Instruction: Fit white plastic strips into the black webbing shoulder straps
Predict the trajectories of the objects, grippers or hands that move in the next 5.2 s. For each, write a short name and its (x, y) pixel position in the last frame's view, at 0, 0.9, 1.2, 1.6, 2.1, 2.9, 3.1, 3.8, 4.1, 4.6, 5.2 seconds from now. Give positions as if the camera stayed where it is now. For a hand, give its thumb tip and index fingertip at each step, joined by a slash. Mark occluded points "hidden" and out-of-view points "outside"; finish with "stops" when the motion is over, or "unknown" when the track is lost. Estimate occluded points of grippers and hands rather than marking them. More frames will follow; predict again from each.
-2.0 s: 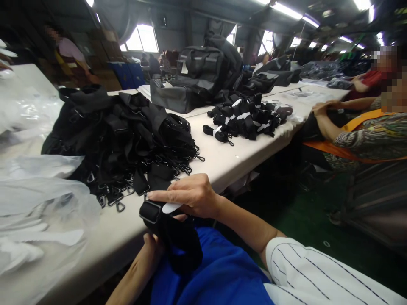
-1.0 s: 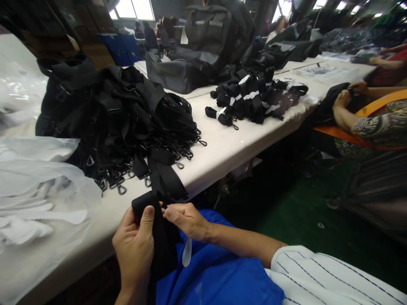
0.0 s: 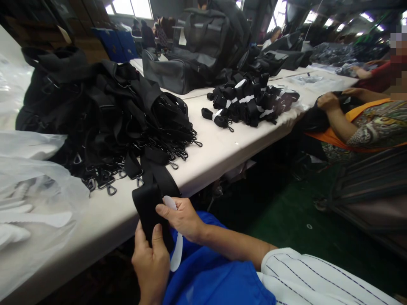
black webbing shoulder strap: (154, 219) (172, 221) (169, 229) (164, 232) (153, 221) (188, 227) (188, 227) (183, 237) (183, 239) (184, 235) (181, 239)
white plastic strip: (177, 237) (154, 229) (177, 194) (149, 227) (131, 232) (188, 238) (187, 232) (182, 225) (182, 225) (181, 222) (180, 222)
left hand: (159, 222)/(146, 214) (175, 226)/(177, 215) (170, 224)/(172, 219) (162, 227)/(171, 224) (152, 226)/(151, 215) (188, 232)/(189, 223) (185, 233)/(187, 227) (177, 223)/(180, 223) (177, 223)/(180, 222) (179, 227)/(183, 223) (173, 222)/(175, 217)
right hand: (159, 205)/(157, 211) (181, 179)/(168, 183) (179, 181)/(170, 180) (174, 181)/(165, 177) (174, 188)/(160, 183) (200, 260)/(186, 238) (194, 237)/(186, 239) (179, 224)/(179, 226) (179, 223)/(182, 227) (184, 222)/(185, 223) (179, 219)/(184, 223)

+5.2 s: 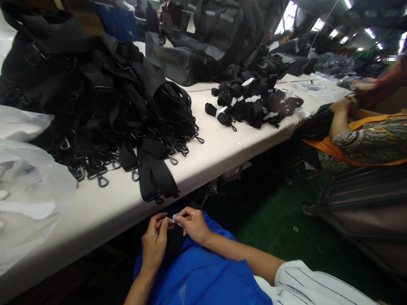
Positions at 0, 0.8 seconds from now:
left hand: (168, 219)/(169, 214) (176, 217)/(174, 220)

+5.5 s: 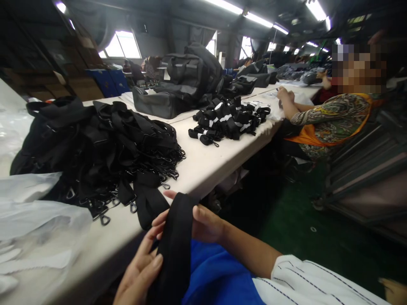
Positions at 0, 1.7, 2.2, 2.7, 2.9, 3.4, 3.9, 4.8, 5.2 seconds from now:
black webbing shoulder strap: (174, 246) (165, 248) (113, 261) (89, 251) (105, 244) (125, 211) (140, 191) (133, 190) (135, 188)
left hand: (165, 252)/(161, 222) (169, 244)/(174, 220) (75, 228)/(91, 198) (54, 220)/(62, 187) (79, 219)/(89, 188) (87, 162)/(96, 149) (102, 143)/(116, 139) (82, 151)/(105, 148) (93, 150)/(109, 148)
right hand: (199, 211)/(167, 195) (181, 231)/(165, 213) (161, 280)/(146, 274) (140, 238)/(131, 246) (131, 242)/(127, 247) (148, 239)/(133, 260) (163, 212)/(143, 232) (155, 199)/(139, 218) (157, 202)/(154, 213)

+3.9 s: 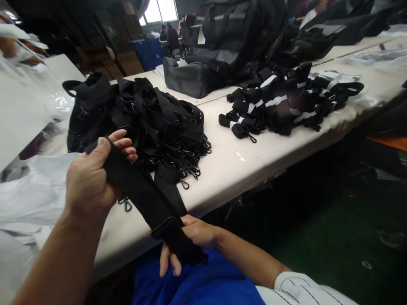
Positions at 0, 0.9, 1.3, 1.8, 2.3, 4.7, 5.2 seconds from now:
black webbing shoulder strap: (148, 202) (145, 191) (145, 193) (145, 200) (138, 199) hidden hidden
left hand: (105, 138)/(123, 132) (97, 140)/(120, 137) (107, 140)/(124, 137) (122, 202)/(119, 173) (138, 194)/(140, 188) unknown
right hand: (172, 232)/(152, 242) (167, 207)/(149, 224) (165, 220)/(164, 224) (165, 218)/(158, 220) (116, 189)/(126, 192) unknown

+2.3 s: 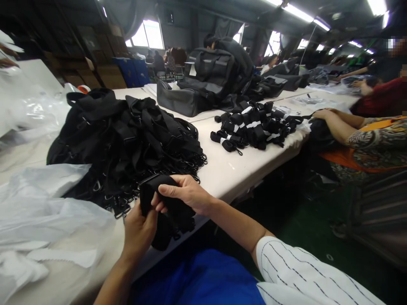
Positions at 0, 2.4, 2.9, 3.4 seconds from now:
black webbing shoulder strap: (163, 203) hidden hidden (138, 261)

